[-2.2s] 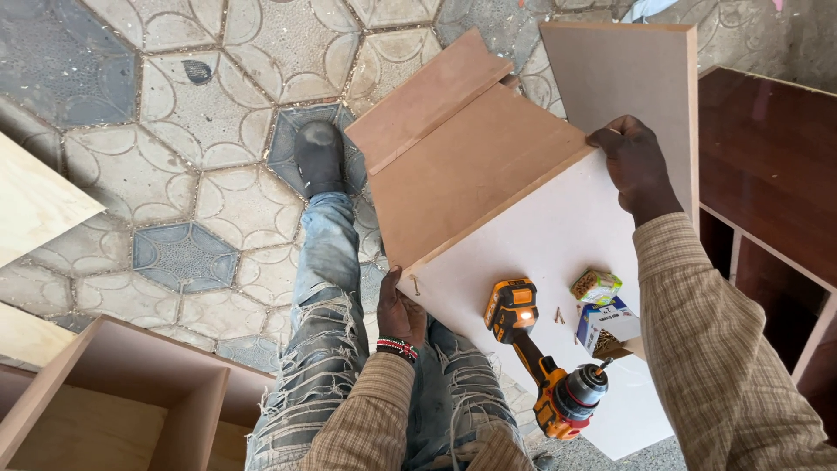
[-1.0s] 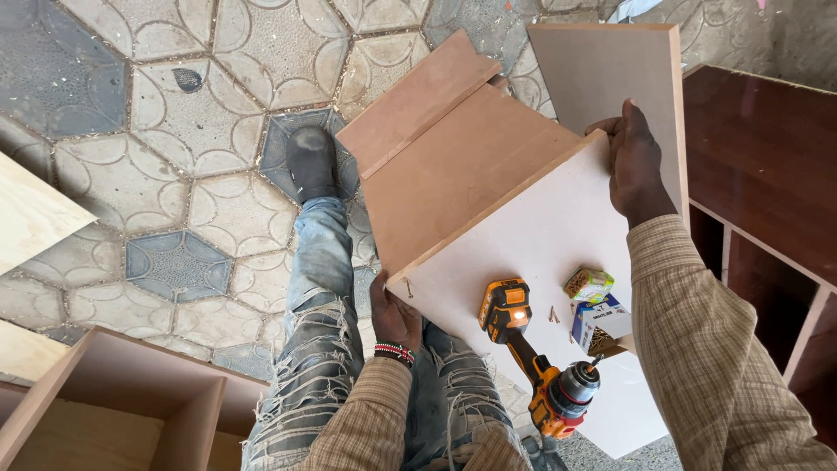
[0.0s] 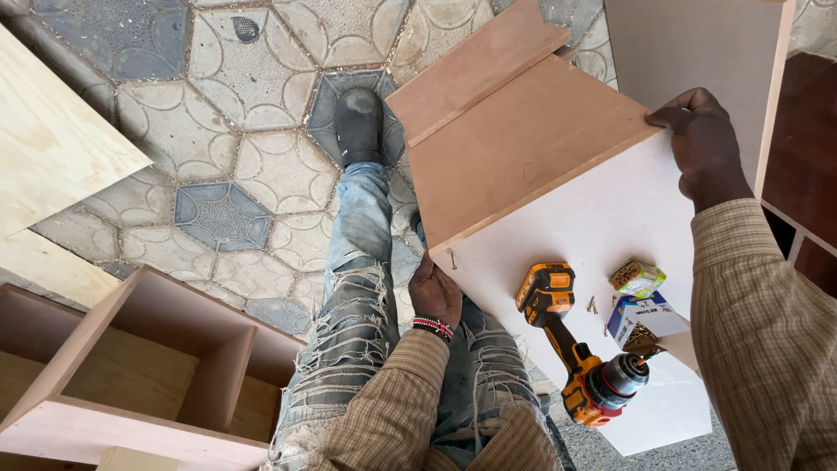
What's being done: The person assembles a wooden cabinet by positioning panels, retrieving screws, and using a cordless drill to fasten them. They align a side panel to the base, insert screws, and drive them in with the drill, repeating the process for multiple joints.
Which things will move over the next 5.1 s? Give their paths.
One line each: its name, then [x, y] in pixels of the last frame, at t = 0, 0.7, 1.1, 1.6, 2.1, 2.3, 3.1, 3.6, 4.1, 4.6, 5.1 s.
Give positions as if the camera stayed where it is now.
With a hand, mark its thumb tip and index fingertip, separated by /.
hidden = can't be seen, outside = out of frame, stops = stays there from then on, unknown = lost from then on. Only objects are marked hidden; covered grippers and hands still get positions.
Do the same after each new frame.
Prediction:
orange and black cordless drill: [577, 353] [577, 353] [577, 353] [577, 353] [573, 360] [589, 363] [485, 358] [470, 364] [466, 359] [462, 360] [459, 354]
left hand: [427, 253]/[440, 238] [427, 253]/[440, 236] [426, 252]/[439, 238] [443, 241]/[437, 247] [444, 234]/[443, 224] [442, 236]/[438, 242] [445, 235]/[443, 236] [445, 236]/[443, 235] [444, 237]/[445, 231] [445, 244]/[446, 235] [444, 244]/[446, 234]
right hand: [649, 116]/[672, 117] [648, 115]/[669, 115] [648, 115]/[670, 115] [657, 204]/[675, 175] [532, 359]/[548, 322] [558, 351]/[570, 323] [487, 377]/[497, 336] [465, 377]/[476, 331] [455, 381]/[467, 341] [448, 377]/[458, 345] [444, 372]/[454, 346]

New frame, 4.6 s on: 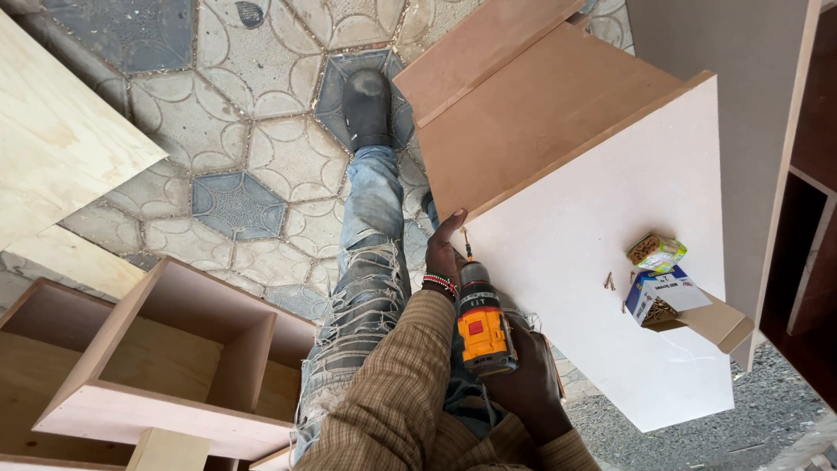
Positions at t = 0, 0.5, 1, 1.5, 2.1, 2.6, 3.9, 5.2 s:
orange and black cordless drill: [487, 330] [484, 325] [484, 317] [485, 311] [488, 309] [485, 305] [567, 376] [577, 328]
brass screw: [466, 237] [467, 232] [464, 230] [462, 227] [467, 228] [467, 225] [484, 230] hidden
brass screw: [607, 281] [607, 281] [607, 281] [607, 281] [607, 281] [607, 281] [629, 286] [580, 239]
left hand: [464, 219]/[464, 210] [463, 219]/[465, 210] [462, 213]/[451, 201] [515, 318]/[513, 318] [513, 310]/[514, 309] [510, 306]/[512, 303] [598, 283]/[617, 279] [579, 250]/[581, 233]
right hand: [472, 349]/[481, 317] [467, 344]/[477, 319] [473, 339]/[480, 304] [464, 328]/[470, 315] [467, 326]/[483, 324] [471, 322]/[479, 324] [545, 386]/[558, 346] [538, 339]/[539, 340]

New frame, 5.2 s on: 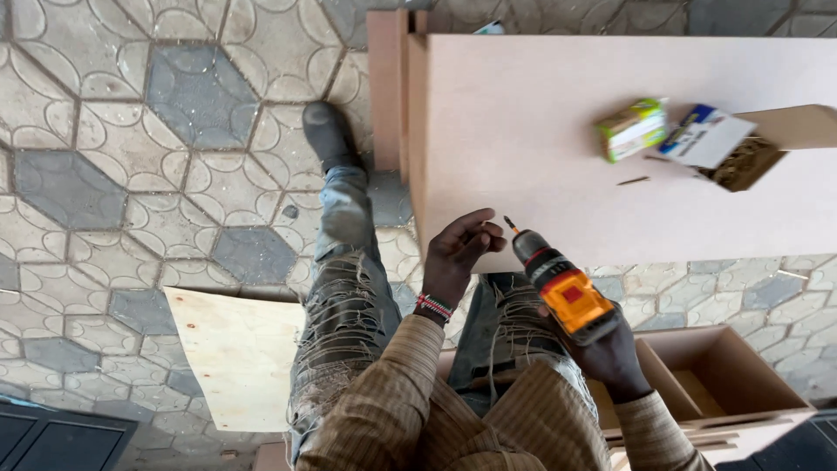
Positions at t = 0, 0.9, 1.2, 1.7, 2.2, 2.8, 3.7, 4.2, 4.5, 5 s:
orange and black cordless drill: [566, 290] [506, 316] [489, 321] [492, 296] [491, 288] [494, 291] [490, 282] [488, 281] [482, 284] [481, 284]
brass screw: [487, 229] [433, 233] [440, 232] [448, 199] [446, 197] [441, 195] [441, 193] [451, 200] stops
left hand: [490, 240]/[491, 219] [411, 215]/[422, 215] [430, 214]/[437, 220] [454, 205]/[455, 194] [448, 198]/[456, 191] [457, 202]/[453, 193] [445, 191]/[453, 199] [428, 237]/[423, 198] [429, 126]/[433, 111] [428, 90]/[441, 40]
right hand: [548, 318]/[556, 315] [504, 340]/[507, 343] [480, 341]/[489, 328] [491, 324]/[488, 315] [488, 319]/[483, 308] [491, 329]/[492, 308] [487, 316]/[483, 295] [488, 314]/[485, 296] [478, 321]/[483, 306] [479, 319]/[485, 311]

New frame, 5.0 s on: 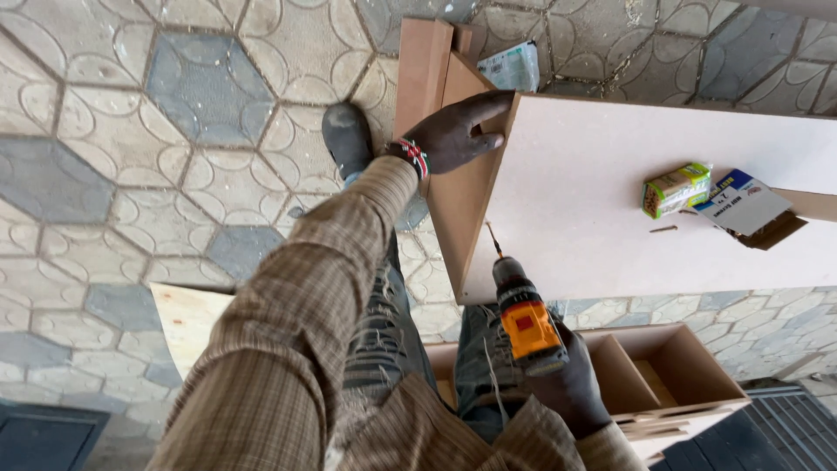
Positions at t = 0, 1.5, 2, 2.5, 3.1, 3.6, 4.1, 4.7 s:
left hand: [500, 141]/[519, 94] [505, 131]/[526, 130] [503, 129]/[528, 130] [525, 159]/[518, 125] [580, 324]/[555, 335] [584, 313]/[557, 329] [581, 304]/[558, 323] [578, 299]/[554, 319]
right hand: [524, 355]/[530, 347] [526, 359]/[532, 365] [522, 354]/[528, 360] [516, 349]/[523, 347] [523, 353]/[535, 323] [515, 338]/[526, 307] [511, 330]/[521, 299] [505, 323]/[516, 292]

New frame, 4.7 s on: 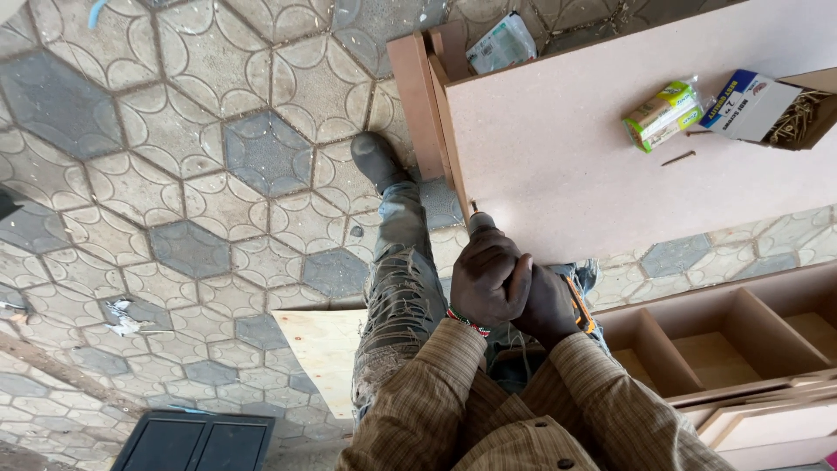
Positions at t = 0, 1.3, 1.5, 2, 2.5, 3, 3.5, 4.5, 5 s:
orange and black cordless drill: [507, 275] [668, 308] [636, 282] [500, 236] [525, 234] [534, 242] [511, 242] [526, 238] [529, 240]
brass screw: [679, 158] [653, 168] [599, 207] [432, 160] [455, 139] [467, 143] stops
left hand: [525, 252]/[517, 274] [652, 180]/[645, 171] [601, 212]/[597, 207] [428, 162]/[434, 145] [437, 120]/[452, 123] [454, 121]/[465, 126] [471, 154]/[481, 137] [479, 151]/[488, 142] [486, 162]/[479, 145]
right hand: [516, 289]/[518, 258] [665, 329]/[670, 294] [631, 310]/[641, 263] [475, 259]/[469, 243] [494, 262]/[496, 245] [514, 270]/[510, 249] [501, 270]/[505, 258] [515, 268]/[516, 261] [528, 270]/[523, 261]

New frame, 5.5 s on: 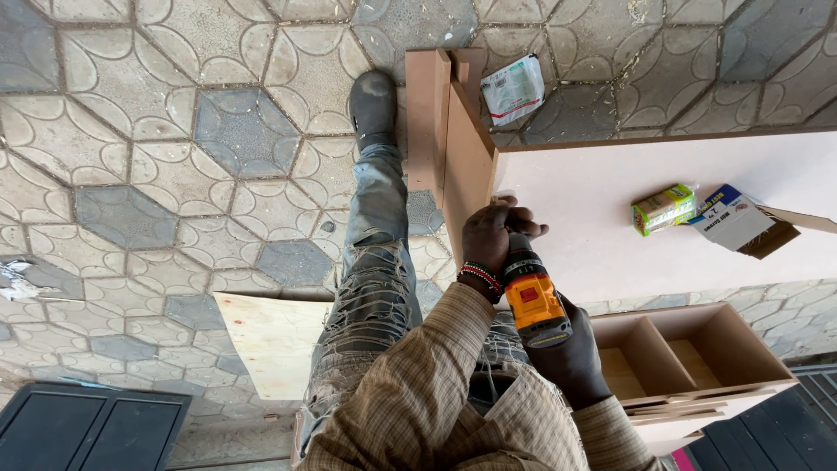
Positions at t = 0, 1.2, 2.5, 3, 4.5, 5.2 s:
orange and black cordless drill: [532, 297] [533, 289] [527, 278] [528, 280] [545, 347] [627, 358]
left hand: [505, 204]/[515, 203] [587, 292]/[567, 302] [574, 268]/[562, 288] [575, 269]/[560, 286] [455, 293]/[447, 287] [651, 217]/[652, 200]
right hand: [528, 322]/[530, 313] [541, 311]/[545, 303] [532, 295]/[537, 288] [514, 287]/[521, 280] [537, 369]/[536, 360] [619, 376]/[616, 365]

